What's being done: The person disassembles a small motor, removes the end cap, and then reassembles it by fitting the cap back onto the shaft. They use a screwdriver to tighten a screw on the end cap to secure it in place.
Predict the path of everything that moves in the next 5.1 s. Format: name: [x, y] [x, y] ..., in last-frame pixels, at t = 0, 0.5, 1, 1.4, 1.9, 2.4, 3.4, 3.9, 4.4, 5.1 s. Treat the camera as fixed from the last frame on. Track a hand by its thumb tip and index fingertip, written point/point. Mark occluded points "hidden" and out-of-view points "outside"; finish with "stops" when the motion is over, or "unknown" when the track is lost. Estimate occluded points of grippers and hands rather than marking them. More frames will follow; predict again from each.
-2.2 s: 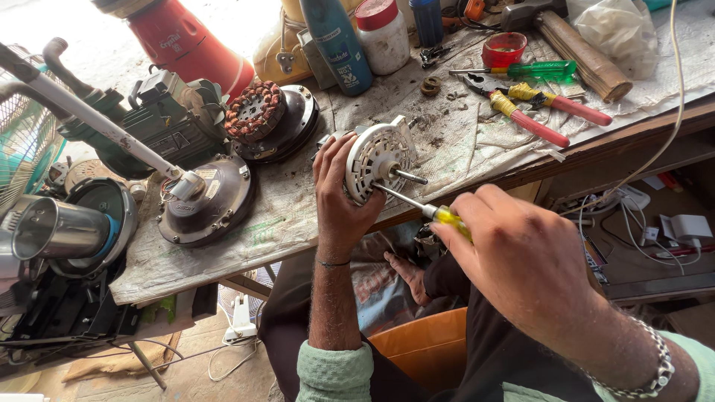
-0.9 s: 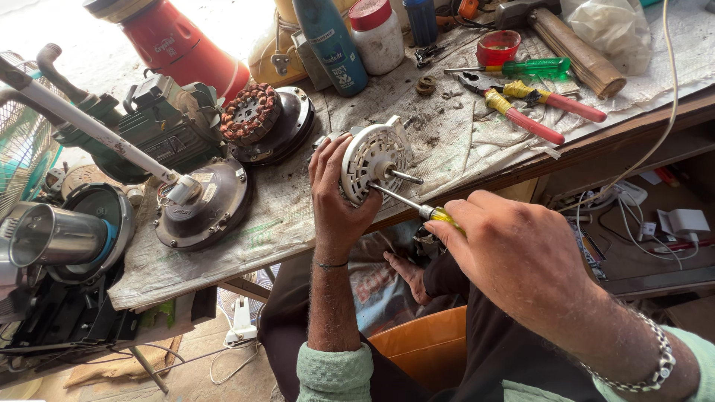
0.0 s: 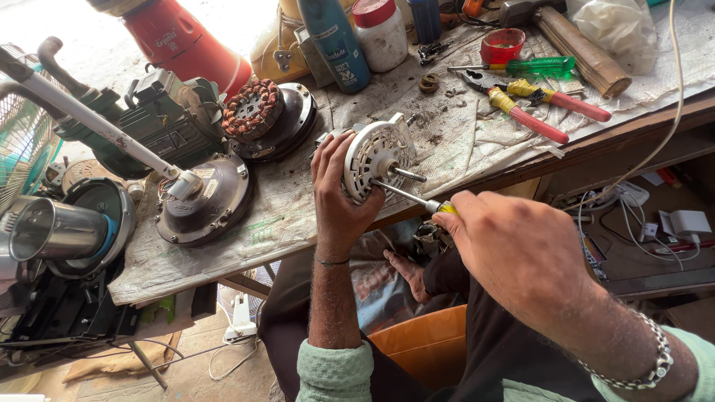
left hand: [376, 186]/[355, 137] [375, 186]/[354, 137] [376, 187]/[355, 137] [376, 186]/[354, 137] [375, 188]/[355, 137] [377, 186]/[355, 137] [376, 186]/[341, 135] [382, 184]/[348, 137] [392, 176]/[346, 134] [387, 173]/[339, 137]
right hand: [439, 230]/[465, 222] [437, 222]/[462, 218] [433, 234]/[463, 219] [438, 230]/[462, 224] [441, 225]/[468, 220] [435, 231]/[461, 217] [442, 237]/[452, 202] [447, 231]/[443, 202] [444, 219]/[449, 198] [438, 226]/[435, 205]

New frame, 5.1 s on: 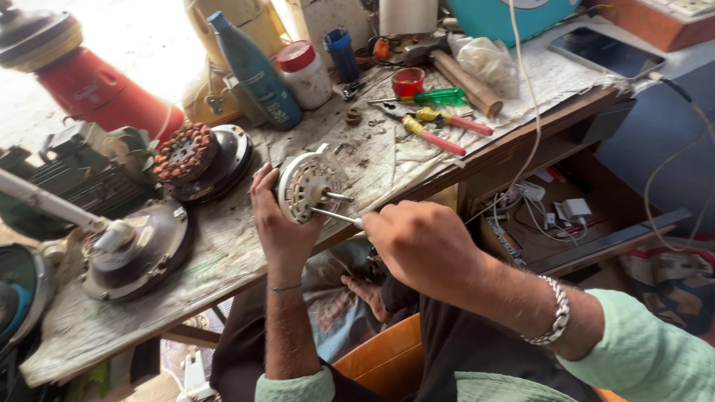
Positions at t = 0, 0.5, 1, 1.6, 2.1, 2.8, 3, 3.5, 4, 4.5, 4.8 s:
yellow-handled screwdriver: [359, 222] [360, 232] [360, 227] [358, 229] [359, 225] [346, 223] [346, 226] [416, 131] [371, 134] [363, 143] [366, 145]
left hand: [328, 200]/[277, 171] [329, 198]/[279, 172] [331, 196]/[279, 173] [332, 196]/[279, 174] [331, 192]/[282, 174] [332, 194]/[280, 172] [334, 197]/[278, 174] [336, 208]/[283, 178] [333, 217]/[281, 187] [330, 222]/[265, 172] [329, 197]/[297, 154]
right hand: [378, 241]/[372, 222] [369, 245]/[359, 223] [381, 250]/[357, 228] [377, 248]/[357, 227] [363, 232]/[362, 214] [364, 248]/[350, 223] [366, 254]/[351, 223] [410, 148]/[413, 124] [377, 149]/[385, 141] [382, 153]/[382, 146] [358, 155]/[364, 147]

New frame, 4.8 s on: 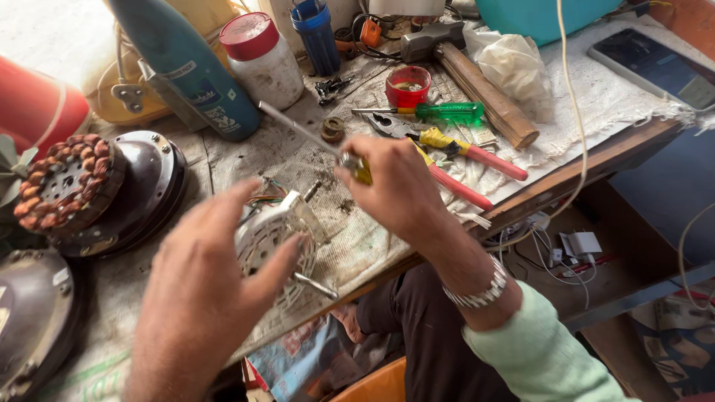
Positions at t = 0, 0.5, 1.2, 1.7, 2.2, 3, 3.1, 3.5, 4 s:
yellow-handled screwdriver: [346, 160] [357, 198] [339, 221] [329, 248] [328, 254] [332, 236] [333, 235] [329, 237] [322, 251]
left hand: [298, 244]/[251, 181] [295, 246]/[282, 206] [304, 241]/[292, 203] [297, 240]/[282, 203] [295, 243]/[283, 204] [290, 245]/[280, 206] [290, 245]/[278, 206] [292, 250]/[278, 208] [281, 250]/[272, 204]
right hand: [336, 173]/[344, 161] [339, 237]/[330, 222] [326, 243]/[321, 219] [329, 256]/[313, 230] [321, 254]/[310, 232] [334, 242]/[309, 228] [332, 241]/[306, 226] [319, 246]/[309, 224] [309, 263]/[307, 234]

